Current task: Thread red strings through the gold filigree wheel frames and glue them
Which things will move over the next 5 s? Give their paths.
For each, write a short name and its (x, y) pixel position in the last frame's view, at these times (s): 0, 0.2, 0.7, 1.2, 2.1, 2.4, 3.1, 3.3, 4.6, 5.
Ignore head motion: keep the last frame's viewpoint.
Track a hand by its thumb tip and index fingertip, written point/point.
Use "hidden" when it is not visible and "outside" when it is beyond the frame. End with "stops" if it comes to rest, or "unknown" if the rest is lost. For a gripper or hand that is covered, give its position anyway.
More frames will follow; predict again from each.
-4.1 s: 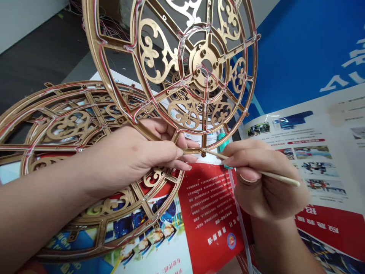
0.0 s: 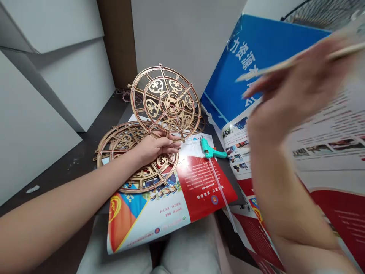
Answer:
gold filigree wheel frame with red strings: (171, 104) (169, 101) (170, 102) (170, 103) (162, 105) (162, 106) (164, 106) (164, 107) (164, 107) (167, 106)
thin wooden stick: hidden (206, 120) (202, 130) (202, 130) (189, 140) (191, 140) (194, 136) (195, 135) (196, 137) (195, 132)
left hand: (176, 141)/(175, 140) (175, 138)/(173, 138) (175, 138)/(173, 138) (174, 138)/(175, 138) (170, 135)/(170, 134) (171, 135)/(170, 134) (171, 137)/(171, 135) (171, 137)/(170, 135) (171, 137)/(171, 135) (173, 138)/(173, 136)

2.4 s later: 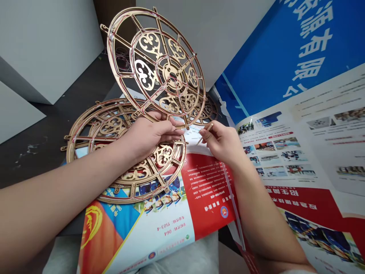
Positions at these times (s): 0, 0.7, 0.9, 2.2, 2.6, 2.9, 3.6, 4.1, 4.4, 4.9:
gold filigree wheel frame with red strings: (172, 76) (176, 77) (176, 78) (175, 78) (181, 78) stops
thin wooden stick: (204, 135) (208, 130) (211, 128) (213, 131) (218, 126) (218, 126) (214, 129) (202, 144) (211, 133) (217, 130)
left hand: (179, 126)/(178, 123) (180, 128)/(180, 125) (180, 128)/(179, 125) (180, 128)/(180, 125) (183, 129)/(184, 127) stops
right hand: (200, 131)/(205, 138) (205, 125)/(208, 131) (208, 123)/(210, 130) (212, 125)/(213, 130) (223, 124)/(217, 125) (220, 125)/(215, 126) (215, 130)/(211, 129) (200, 144)/(193, 143) (209, 137)/(204, 135) (216, 132)/(211, 130)

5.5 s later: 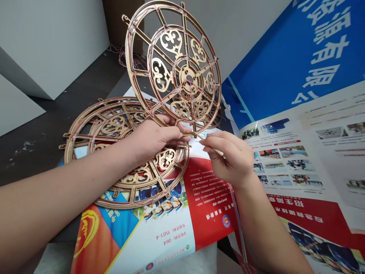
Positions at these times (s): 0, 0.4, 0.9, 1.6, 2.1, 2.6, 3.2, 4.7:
gold filigree wheel frame with red strings: (189, 79) (187, 78) (191, 76) (189, 78) (189, 77) (191, 77) (189, 77) (197, 39)
thin wooden stick: (210, 145) (200, 148) (211, 139) (220, 134) (220, 135) (220, 136) (231, 136) (197, 160)
right hand: (206, 148)/(201, 146) (202, 153)/(193, 153) (202, 142)/(206, 138) (221, 126)/(225, 148) (219, 131)/(219, 128) (213, 134)/(216, 136) (241, 126)/(235, 153) (225, 121)/(222, 129)

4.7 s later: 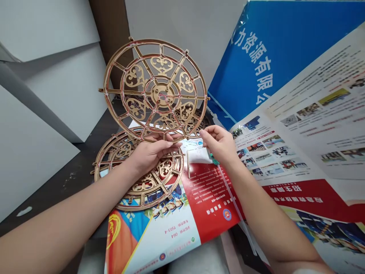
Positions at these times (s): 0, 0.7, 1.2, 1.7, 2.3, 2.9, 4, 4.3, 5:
gold filigree wheel frame with red strings: (163, 94) (176, 97) (182, 98) (178, 98) (180, 99) (181, 99) (168, 97) (164, 100) (161, 97)
thin wooden stick: (188, 164) (188, 164) (188, 164) (188, 164) (188, 164) (188, 164) (188, 164) (187, 166) (193, 157)
left hand: (175, 143)/(172, 142) (181, 147)/(182, 148) (181, 147)/(185, 150) (180, 145)/(180, 147) (181, 147)/(181, 147) (182, 146)/(181, 147) (179, 143)/(175, 140) (177, 141)/(171, 139) (176, 141)/(171, 137)
right hand: (199, 132)/(202, 137) (190, 144)/(196, 137) (191, 146)/(197, 137) (191, 143)/(195, 137) (190, 144)/(195, 138) (190, 145)/(195, 139) (194, 142)/(199, 142) (192, 164)/(188, 167) (197, 155)/(195, 159)

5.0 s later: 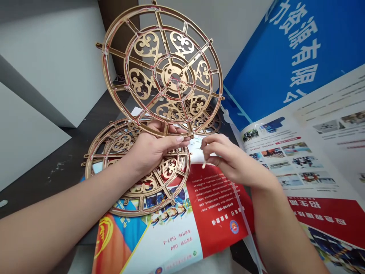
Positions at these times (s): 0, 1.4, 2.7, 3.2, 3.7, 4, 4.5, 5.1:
gold filigree wheel frame with red strings: (174, 78) (185, 87) (181, 77) (184, 77) (180, 81) (181, 80) (183, 79) (172, 79)
thin wooden stick: (205, 160) (212, 154) (199, 154) (198, 155) (201, 153) (201, 150) (204, 150) (200, 160)
left hand: (188, 138)/(180, 132) (193, 148)/(185, 141) (191, 145)/(191, 140) (193, 144)/(192, 139) (193, 145)/(189, 139) (190, 145)/(192, 138) (192, 145)/(193, 138) (185, 137)/(176, 133)
right hand: (209, 157)/(206, 162) (209, 161)/(211, 166) (205, 169)/(193, 164) (206, 171)/(193, 165) (208, 171)/(196, 174) (208, 163)/(205, 166) (210, 160)/(202, 165) (211, 142)/(217, 136)

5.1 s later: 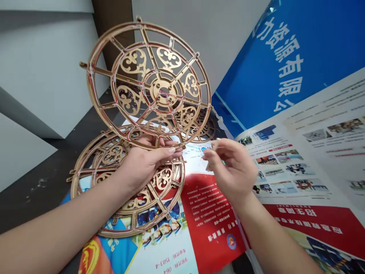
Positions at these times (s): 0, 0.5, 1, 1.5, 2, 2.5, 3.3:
gold filigree wheel frame with red strings: (164, 91) (173, 89) (191, 92) (195, 94) (181, 93) (193, 105) (196, 104)
thin wooden stick: (193, 176) (189, 184) (189, 184) (189, 184) (189, 184) (189, 184) hidden
left hand: (178, 149)/(169, 144) (183, 155)/(175, 148) (191, 159)/(189, 149) (194, 161)/(190, 153) (190, 161)/(187, 151) (188, 166)/(177, 158) (182, 161)/(180, 151)
right hand: (205, 153)/(210, 147) (196, 149)/(196, 145) (192, 157)/(199, 152) (192, 158)/(200, 151) (199, 150)/(203, 147) (234, 129)/(220, 136) (239, 129)/(229, 136)

